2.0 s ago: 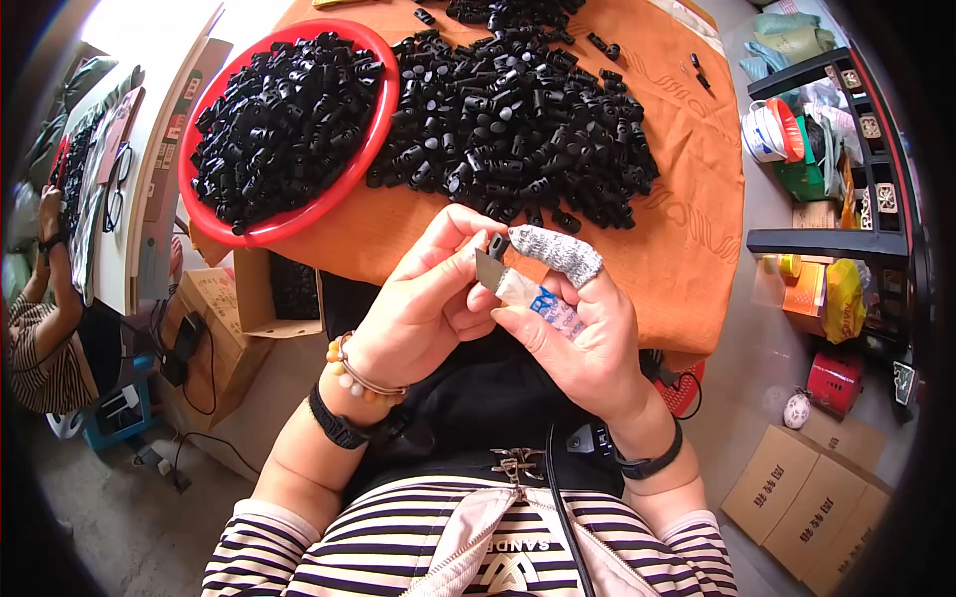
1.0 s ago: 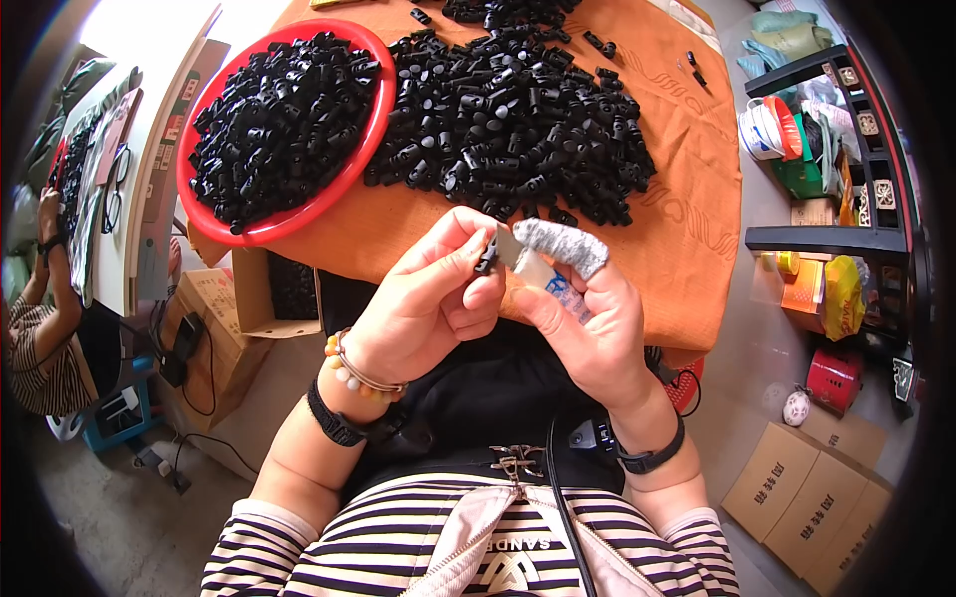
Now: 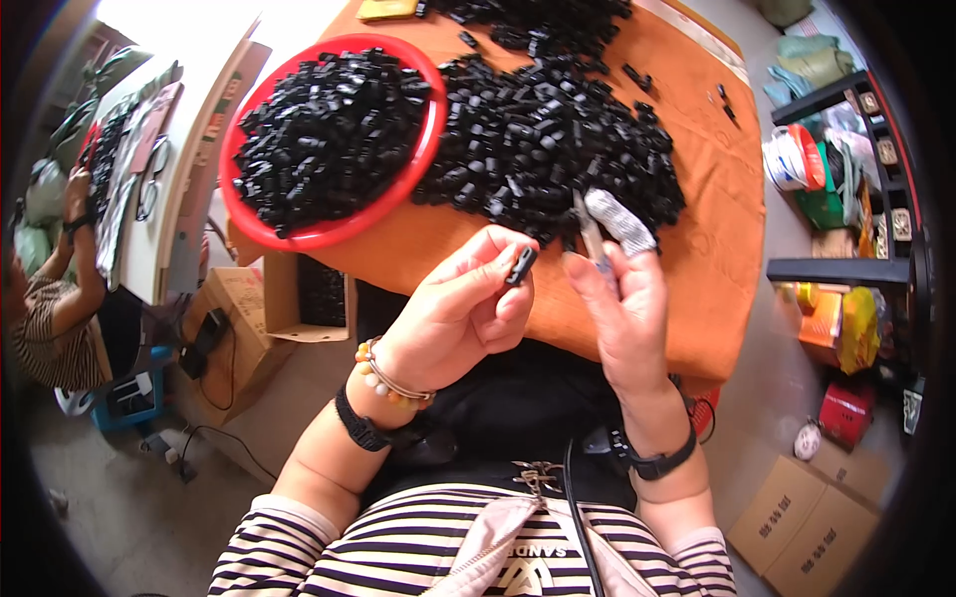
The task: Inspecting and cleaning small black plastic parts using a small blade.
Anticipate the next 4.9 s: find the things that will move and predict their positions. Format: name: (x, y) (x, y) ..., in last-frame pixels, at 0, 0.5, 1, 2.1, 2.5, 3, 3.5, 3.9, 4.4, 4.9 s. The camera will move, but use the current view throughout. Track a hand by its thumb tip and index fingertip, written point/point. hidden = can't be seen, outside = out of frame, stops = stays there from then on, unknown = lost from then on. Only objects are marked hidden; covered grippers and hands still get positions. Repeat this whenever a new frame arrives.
small blade with taped handle: (593, 239) (633, 252) (611, 252) (600, 271) (597, 269) (564, 313) (565, 313) (574, 305) (563, 315) (570, 311)
small black plastic part: (599, 247) (599, 247) (596, 250) (567, 313) (558, 288) (544, 271) (548, 275) (544, 287) (548, 280) (544, 292)
left hand: (502, 255)/(528, 254) (257, 151)/(272, 96) (518, 266)/(536, 246) (548, 291)/(560, 297) (536, 278)/(563, 263) (518, 257)/(539, 249) (522, 265)/(542, 255) (526, 271)/(545, 260) (521, 271)/(542, 259) (523, 278)/(544, 269)
right hand: (571, 260)/(591, 205) (615, 271)/(633, 231) (600, 266)/(627, 218) (572, 300)/(609, 224) (577, 296)/(600, 233) (556, 326)/(561, 270) (557, 323)/(562, 268) (562, 318)/(570, 270) (558, 327)/(565, 274) (561, 327)/(568, 278)

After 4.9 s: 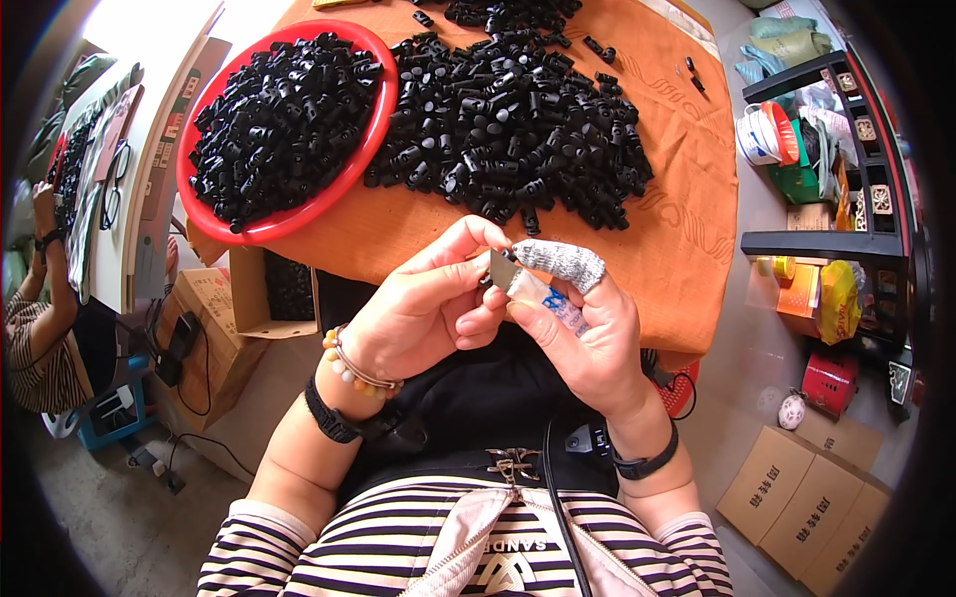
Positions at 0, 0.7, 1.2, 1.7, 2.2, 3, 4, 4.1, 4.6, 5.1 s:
small blade with taped handle: (532, 288) (524, 297) (524, 295) (554, 242) (574, 218) (552, 226) (539, 251) (524, 270) (508, 290) (507, 292)
small black plastic part: (530, 222) (530, 222) (530, 222) (530, 222) (530, 222) (530, 222) (477, 249) (465, 246) (478, 251) (479, 251)
left hand: (479, 256)/(502, 246) (476, 256)/(498, 237) (477, 255)/(497, 239) (490, 256)/(511, 249) (484, 258)/(507, 248) (312, 172)/(334, 130) (463, 224)/(496, 237) (449, 222)/(478, 233) stops
right hand: (524, 306)/(529, 254) (518, 311)/(525, 254) (521, 307)/(523, 257) (554, 267)/(555, 214) (549, 239)/(568, 186) (530, 241)/(564, 186) (533, 277)/(550, 209) (521, 289)/(526, 220) (500, 305)/(507, 241) (499, 304)/(505, 247)

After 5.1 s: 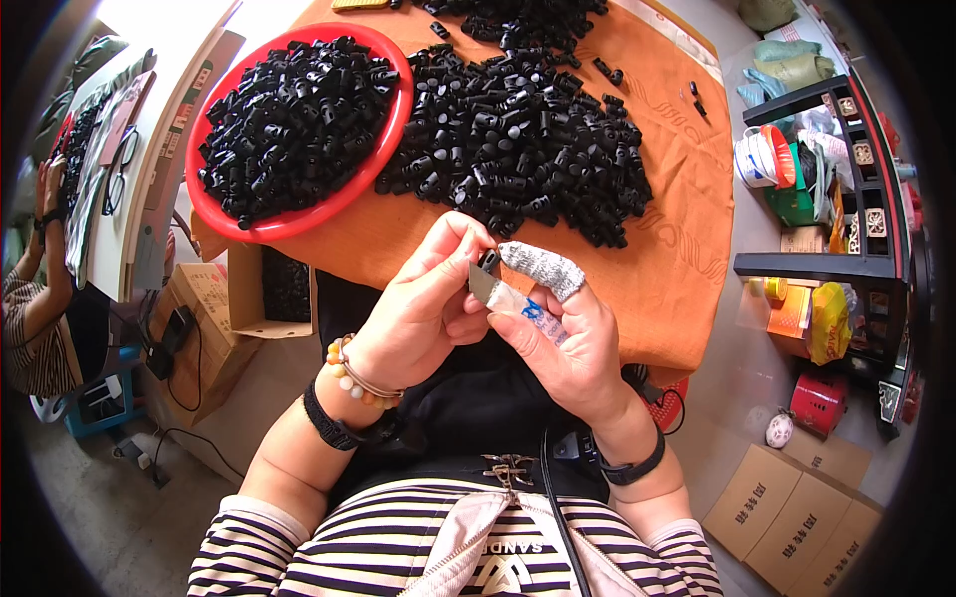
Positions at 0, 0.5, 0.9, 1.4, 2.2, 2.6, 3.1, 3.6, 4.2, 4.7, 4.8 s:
small blade with taped handle: (511, 303) (508, 301) (507, 304) (510, 308) (507, 309) (521, 294) (524, 259) (532, 267) (537, 264) (644, 234) (655, 238)
small black plastic part: (487, 263) (484, 264) (482, 266) (481, 269) (478, 273) (472, 283) (490, 298) (487, 279) (500, 307) (298, 111) hidden
right hand: (503, 315)/(510, 259) (504, 313)/(502, 259) (505, 312)/(502, 266) (503, 321)/(511, 261) (504, 322)/(503, 267) (513, 313)/(514, 261) (501, 288)/(521, 217) (514, 284)/(524, 220) (517, 288)/(530, 222) (620, 239)/(657, 203) (630, 239)/(672, 206)

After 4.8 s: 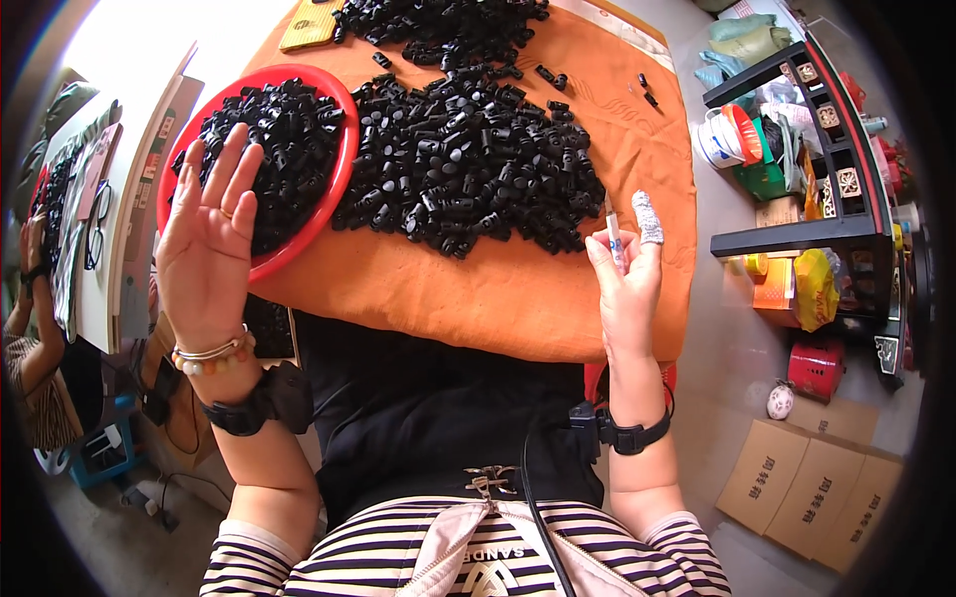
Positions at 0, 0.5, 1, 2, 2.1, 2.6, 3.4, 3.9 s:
small blade with taped handle: (614, 236) (589, 241) (583, 256) (480, 325) stops
small black plastic part: hidden hidden (562, 259) (449, 284) (449, 284) (454, 284) stops
left hand: (192, 186)/(213, 137) (383, 249)/(401, 227) (488, 303)/(495, 286) (428, 266)/(452, 265) (428, 267)/(452, 265) (430, 267)/(456, 267) stops
right hand: (589, 241)/(629, 202) (578, 254)/(618, 204) (568, 272)/(612, 210) (473, 345)/(480, 267) (472, 348)/(477, 272) (472, 347)/(482, 275) (473, 339)/(477, 289) (473, 336)/(477, 288)

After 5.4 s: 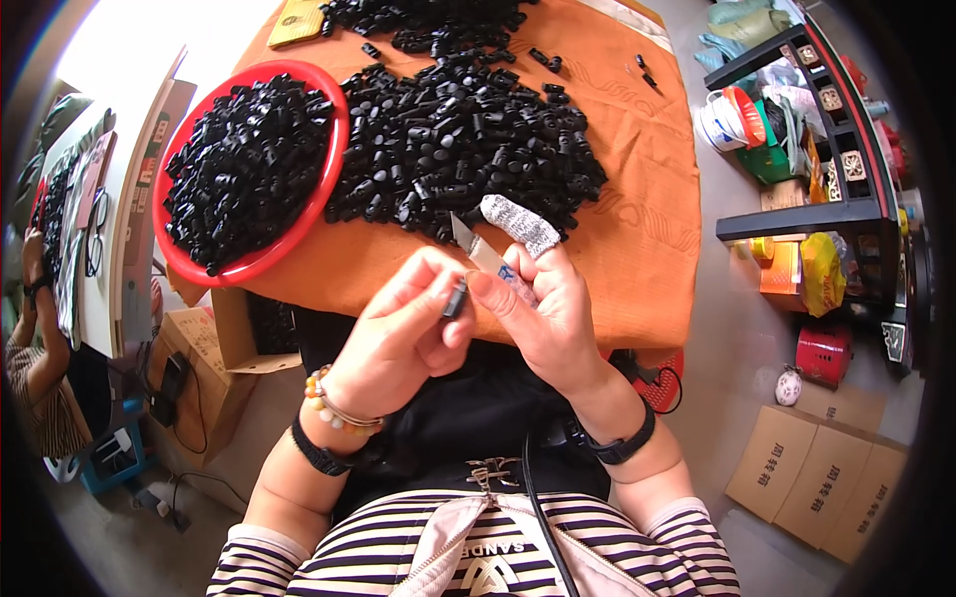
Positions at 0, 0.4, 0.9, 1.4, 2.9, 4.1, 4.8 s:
small blade with taped handle: (488, 258) (602, 230) (577, 220) (538, 289) (504, 302) (510, 295) (507, 307)
small black plastic part: (454, 300) (235, 171) hidden hidden hidden hidden hidden
small black plastic part: hidden hidden hidden (507, 294) (474, 267) (469, 282) (471, 273)
left hand: (440, 275)/(459, 280) (225, 188)/(237, 157) (298, 203)/(316, 163) (485, 278)/(508, 266) (450, 279)/(479, 240) stops
right hand: (475, 283)/(492, 215) (579, 245)/(607, 205) (574, 235)/(598, 185) (524, 310)/(550, 206) (501, 321)/(497, 259) stops

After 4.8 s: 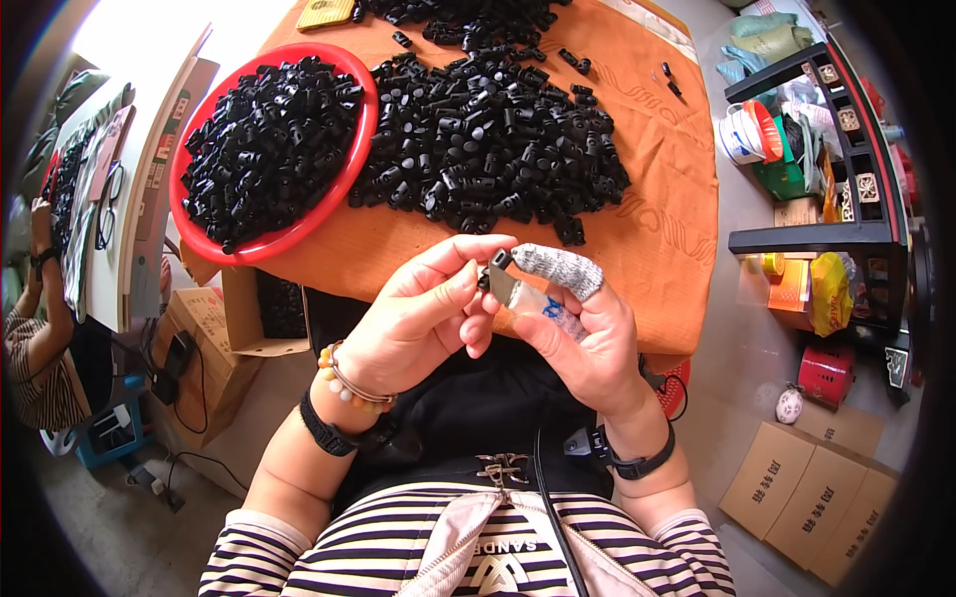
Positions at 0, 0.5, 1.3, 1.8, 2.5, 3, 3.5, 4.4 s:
small blade with taped handle: (530, 301) (533, 291) (588, 229) (599, 232) (592, 243) (549, 277) (539, 287) (520, 303)
small black plastic part: (496, 266) (488, 270) (382, 189) hidden hidden hidden hidden hidden
small black plastic part: hidden hidden hidden hidden (564, 243) (522, 283) (511, 299) (493, 264)
left hand: (474, 274)/(504, 235) (471, 273)/(504, 236) (357, 193)/(393, 162) (220, 165)/(228, 124) (498, 279)/(512, 266) (508, 269)/(514, 272) (503, 280)/(517, 279) (462, 252)/(482, 257)
right hand: (524, 318)/(528, 255) (524, 312)/(524, 260) (589, 234)/(571, 202) (579, 241)/(616, 198) (571, 258)/(613, 202) (521, 304)/(566, 207) (514, 314)/(545, 219) (513, 324)/(519, 260)

